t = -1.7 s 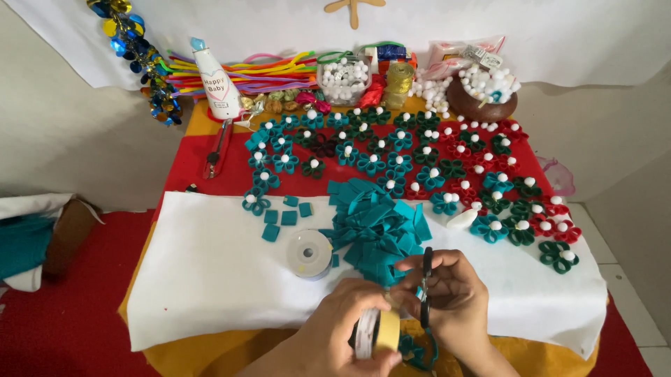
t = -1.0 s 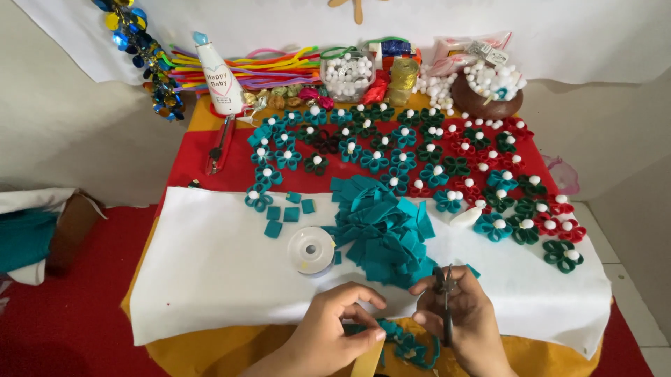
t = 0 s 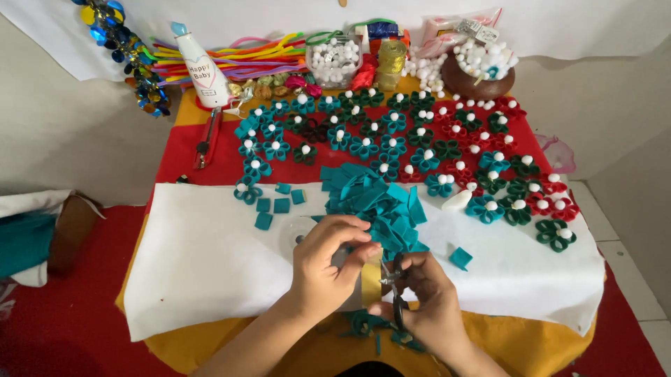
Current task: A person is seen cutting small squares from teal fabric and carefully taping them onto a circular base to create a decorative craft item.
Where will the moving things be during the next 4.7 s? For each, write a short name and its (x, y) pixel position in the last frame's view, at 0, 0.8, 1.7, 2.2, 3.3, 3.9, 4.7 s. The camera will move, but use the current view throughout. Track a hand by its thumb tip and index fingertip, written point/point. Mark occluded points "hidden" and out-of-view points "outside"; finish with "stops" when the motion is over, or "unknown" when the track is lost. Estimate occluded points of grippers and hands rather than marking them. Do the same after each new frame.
roll of yellow double-sided tape: (367, 280) (391, 283) (368, 291) (367, 285) stops
black-handled scissors: (394, 283) (413, 247) (418, 233) (451, 264) (426, 252) (418, 245) (418, 242)
left hand: (373, 248)/(366, 239) (388, 289)/(367, 239) (375, 298)/(379, 255) (377, 297)/(371, 248) stops
right hand: (374, 311)/(401, 269) (394, 261)/(422, 226) (403, 259)/(422, 214) (455, 306)/(466, 267) (438, 291)/(445, 254) (422, 287)/(442, 250) (422, 283)/(442, 249)

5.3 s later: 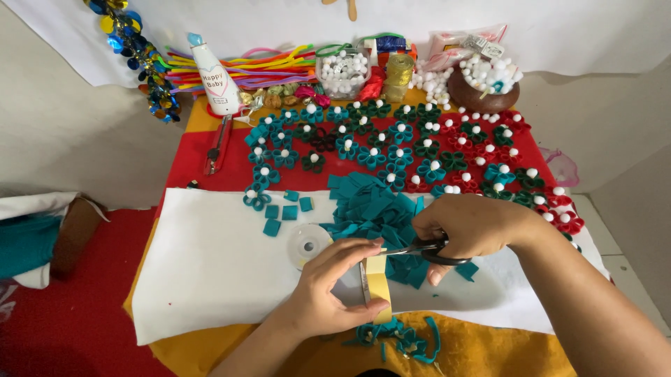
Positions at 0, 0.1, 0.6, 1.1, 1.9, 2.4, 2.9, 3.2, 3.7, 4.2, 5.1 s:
roll of yellow double-sided tape: (375, 290) (376, 290) (376, 290) (375, 292) (373, 296) (371, 297) (365, 288) (274, 341) (253, 306) (271, 297) (280, 301)
black-handled scissors: (424, 249) (424, 249) (423, 248) (422, 247) (400, 227) (440, 205) (416, 221) (337, 280) (321, 294) (349, 261) (319, 285)
left hand: (385, 302)/(379, 248) (385, 302)/(379, 248) (385, 303)/(378, 248) (385, 305)/(377, 244) (382, 309)/(371, 243) (382, 314)/(370, 247) (359, 324)/(347, 297) (277, 346)/(276, 329) (256, 313)/(254, 286) (270, 310)/(260, 276) (283, 320)/(267, 289)
right hand: (429, 290)/(449, 257) (430, 290)/(449, 256) (429, 289)/(448, 256) (431, 289)/(446, 254) (382, 249)/(391, 211) (413, 228)/(428, 191) (391, 244)/(411, 206) (344, 270)/(339, 258) (330, 277)/(326, 272) (353, 258)/(355, 241) (331, 268)/(324, 262)

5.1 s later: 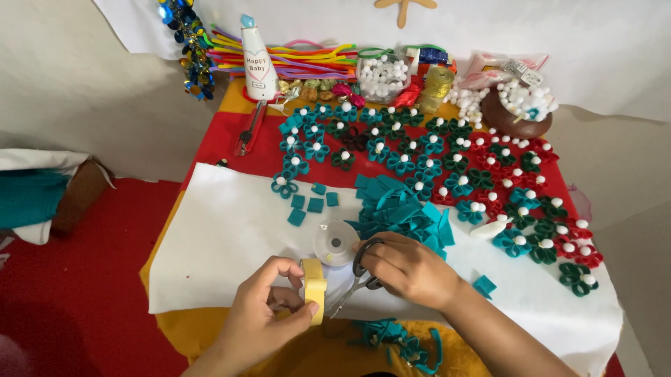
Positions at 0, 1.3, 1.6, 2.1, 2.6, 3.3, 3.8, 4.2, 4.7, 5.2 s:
roll of yellow double-sided tape: (312, 291) (316, 292) (314, 290) (310, 288) (308, 288) (310, 287) (309, 276) stops
black-handled scissors: (356, 281) (377, 331) (370, 316) (360, 304) (357, 280) (352, 274) (351, 273) (350, 272) (350, 271) (349, 264)
left hand: (314, 311)/(301, 277) (316, 315)/(318, 291) (312, 312)/(315, 291) (309, 305)/(316, 285) (311, 305)/(318, 278) (314, 305)/(319, 274) (315, 304)/(318, 271) (314, 303)/(315, 269) (311, 303)/(313, 267) (311, 302)/(312, 264)
right hand: (369, 266)/(364, 260) (377, 373)/(387, 332) (361, 358)/(383, 321) (360, 346)/(376, 302) (360, 316)/(376, 275) (356, 307)/(378, 268) (353, 303)/(374, 265) (351, 301)/(374, 262) (354, 297)/(373, 261) (357, 292)/(370, 258)

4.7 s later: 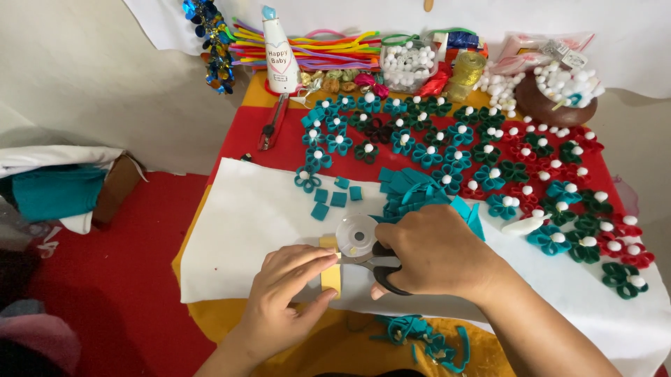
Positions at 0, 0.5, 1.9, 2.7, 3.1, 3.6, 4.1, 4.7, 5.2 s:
roll of yellow double-sided tape: (330, 268) (330, 268) (329, 269) (329, 269) (323, 266) (330, 286) stops
black-handled scissors: (373, 264) (373, 257) (359, 231) (370, 288) (375, 291) (444, 284) (389, 284) (374, 279) (372, 277)
left hand: (335, 295)/(336, 260) (335, 294)/(335, 257) (332, 297)/(344, 266) (331, 301)/(331, 265) (330, 294)/(319, 248) (337, 310)/(329, 272) (336, 310)/(334, 280) (335, 305)/(332, 279) (334, 302)/(330, 274)
right hand: (377, 291)/(398, 255) (381, 286)/(394, 251) (350, 251)/(361, 213) (384, 277)/(373, 265) (397, 289)/(377, 268) (420, 318)/(442, 282) (387, 318)/(405, 276) (373, 302)/(392, 265) (374, 295)/(389, 263)

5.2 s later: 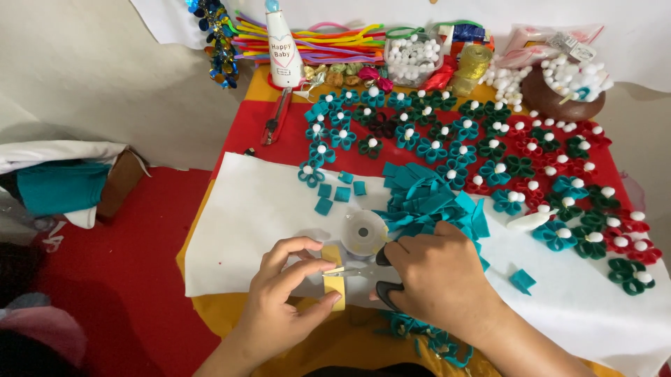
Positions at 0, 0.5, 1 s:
left hand: (337, 297)/(334, 269) (337, 295)/(334, 266) (335, 299)/(321, 260)

